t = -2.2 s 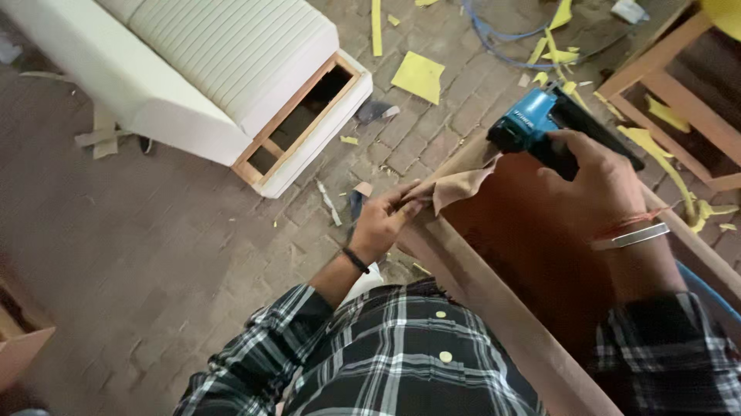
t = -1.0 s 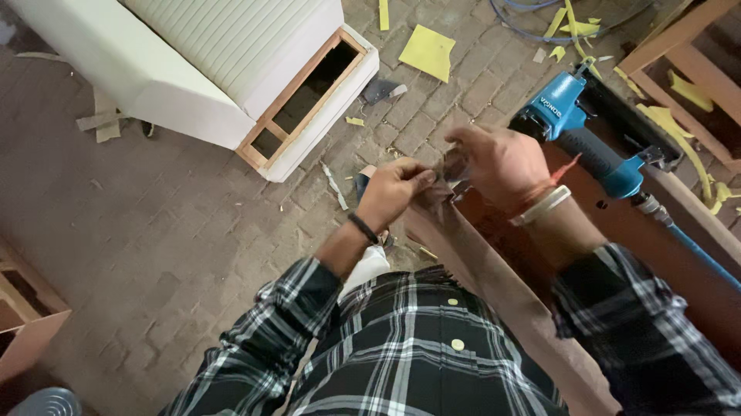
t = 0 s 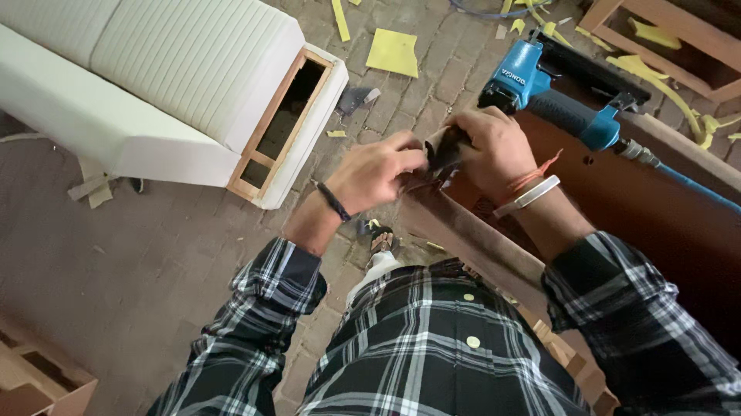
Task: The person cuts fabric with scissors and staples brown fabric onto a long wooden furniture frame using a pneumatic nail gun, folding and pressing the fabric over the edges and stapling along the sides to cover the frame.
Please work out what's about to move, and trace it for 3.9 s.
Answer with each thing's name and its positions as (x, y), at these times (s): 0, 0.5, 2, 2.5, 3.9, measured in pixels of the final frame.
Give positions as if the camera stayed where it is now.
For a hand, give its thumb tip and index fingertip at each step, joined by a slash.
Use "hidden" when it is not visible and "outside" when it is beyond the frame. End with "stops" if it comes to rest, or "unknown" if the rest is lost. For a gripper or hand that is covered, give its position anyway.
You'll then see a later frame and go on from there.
large metal scissors: hidden hidden hidden (638, 324) (519, 246)
brown upholstery fabric: (440, 153) (440, 155) (464, 176) (458, 177) (463, 170)
left hand: (400, 175)/(421, 164) (414, 176)/(416, 161) (423, 184)/(431, 178) (429, 189)/(429, 181) (429, 172)/(436, 171)
right hand: (457, 144)/(449, 126) (444, 181)/(437, 165) unknown

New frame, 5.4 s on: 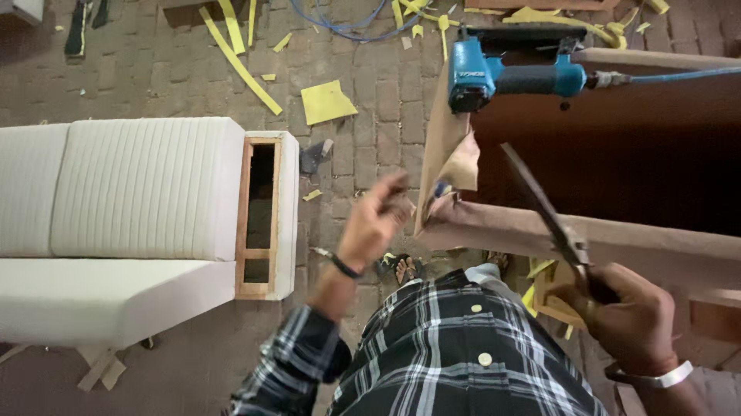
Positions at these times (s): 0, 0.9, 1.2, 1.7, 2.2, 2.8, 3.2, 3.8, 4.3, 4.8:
large metal scissors: (567, 245) outside outside outside hidden hidden hidden hidden hidden hidden
brown upholstery fabric: (456, 169) (456, 169) (456, 169) (456, 169) (420, 176) (414, 169) (420, 163) (418, 174) (421, 174) (424, 153)
left hand: (406, 199)/(401, 169) (605, 226)/(610, 205) (581, 225)/(580, 208) (545, 205)/(550, 189) (402, 198)/(402, 185) (409, 192)/(398, 183) (410, 184)/(400, 174) (418, 195)/(409, 178) (396, 196)/(395, 179) (422, 212)/(422, 182)
right hand: (556, 288)/(576, 279) outside outside outside (431, 161)/(416, 156) (419, 167)/(404, 156) (420, 157)/(413, 151) (439, 176)/(423, 164) (459, 176)/(436, 175) (450, 178)/(434, 171)

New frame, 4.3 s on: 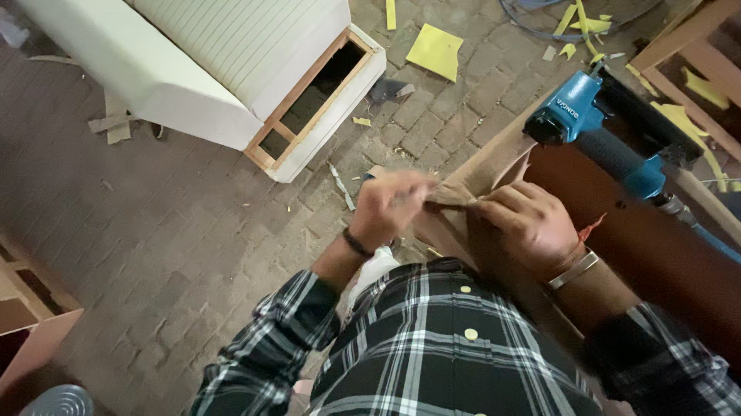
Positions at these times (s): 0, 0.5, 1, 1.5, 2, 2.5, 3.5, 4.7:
blue pneumatic nail gun: (600, 129) (600, 129) (600, 129) (600, 129) (568, 120) (487, 231) (475, 239) (506, 200)
brown upholstery fabric: (463, 192) (481, 178) (486, 175) (486, 162) (469, 167) (475, 156) (453, 168) (516, 139)
blue air hose: (718, 245) (718, 245) (718, 245) (718, 245) (681, 250) hidden hidden hidden
left hand: (428, 192)/(439, 178) (436, 223)/(458, 199) (465, 184)/(470, 139) (450, 202)/(445, 144) (444, 193)/(434, 141) (434, 195)/(431, 143) (421, 164)/(428, 161) (471, 169)/(510, 106)
right hand: (492, 220)/(474, 203) (483, 215)/(475, 200) (477, 216)/(475, 210) (499, 214)/(492, 193) (557, 162)/(585, 113) (490, 251)/(481, 216) (472, 261)/(460, 226) (485, 227)/(495, 197)

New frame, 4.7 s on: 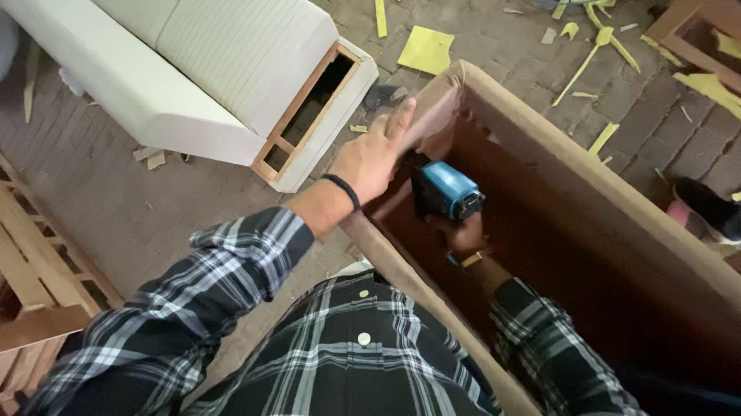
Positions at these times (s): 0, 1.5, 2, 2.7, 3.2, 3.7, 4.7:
blue pneumatic nail gun: (447, 192) (474, 164) (480, 147) (454, 188) (460, 177) (458, 163) (457, 293)
brown upholstery fabric: (417, 127) (413, 134) (414, 127) (379, 157) (385, 146) (363, 173) (363, 173)
blue air hose: hidden (437, 262) (453, 242) (461, 253) (447, 251) (458, 255) hidden
left hand: (390, 162)/(407, 95) (394, 131)/(397, 102) (404, 140)/(397, 99) (368, 153)/(377, 129) (373, 155)/(378, 128) (322, 148)/(361, 144) (364, 223)/(401, 177)
right hand: (431, 221)/(442, 190) (447, 187)/(455, 166) (448, 173)/(462, 151) (437, 220)/(444, 190) (440, 204)/(444, 178) (436, 198)/(439, 164) (434, 285)/(439, 286)

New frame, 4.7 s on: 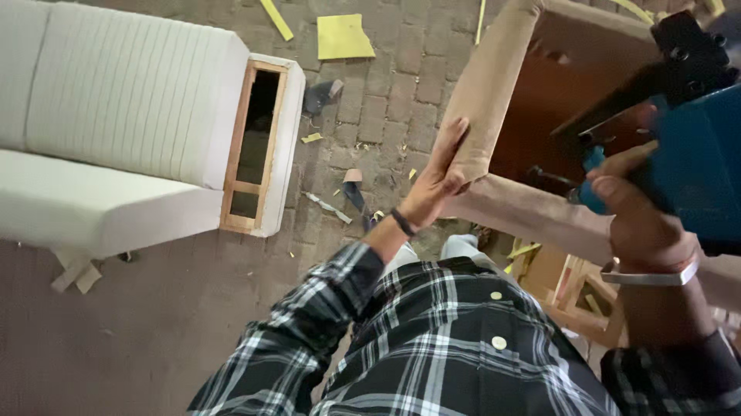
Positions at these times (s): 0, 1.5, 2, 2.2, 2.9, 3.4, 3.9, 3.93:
blue pneumatic nail gun: (689, 150) (662, 167) (722, 223) (708, 193) (670, 139) outside outside outside
blue air hose: hidden outside outside outside outside outside (677, 1) outside
left hand: (456, 179)/(457, 123) (534, 219)/(577, 164) (651, 223)/(665, 209) (658, 218)/(665, 206) (618, 188)/(629, 170) (689, 185)/(710, 168) outside outside
right hand: (600, 180)/(612, 176) (570, 183)/(581, 166) (648, 249)/(708, 210) outside outside outside (702, 237)/(703, 225) (702, 236)/(704, 225)

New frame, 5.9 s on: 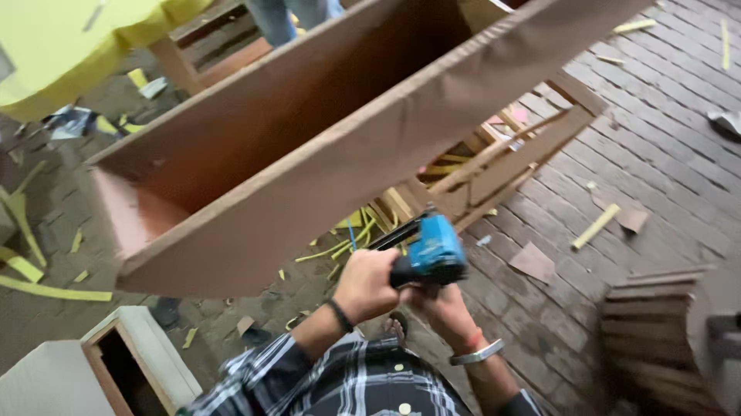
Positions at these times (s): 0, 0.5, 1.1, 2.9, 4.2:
blue pneumatic nail gun: (421, 254) (653, 244) outside outside outside
blue air hose: (352, 235) (496, 262) (609, 226) outside outside
left hand: (395, 288)/(400, 269) (493, 284)/(497, 263) (515, 229)/(497, 233) (637, 70)/(629, 79) (577, 58)/(559, 51)
right hand: (406, 294)/(405, 268) (654, 236)/(630, 238) outside outside outside

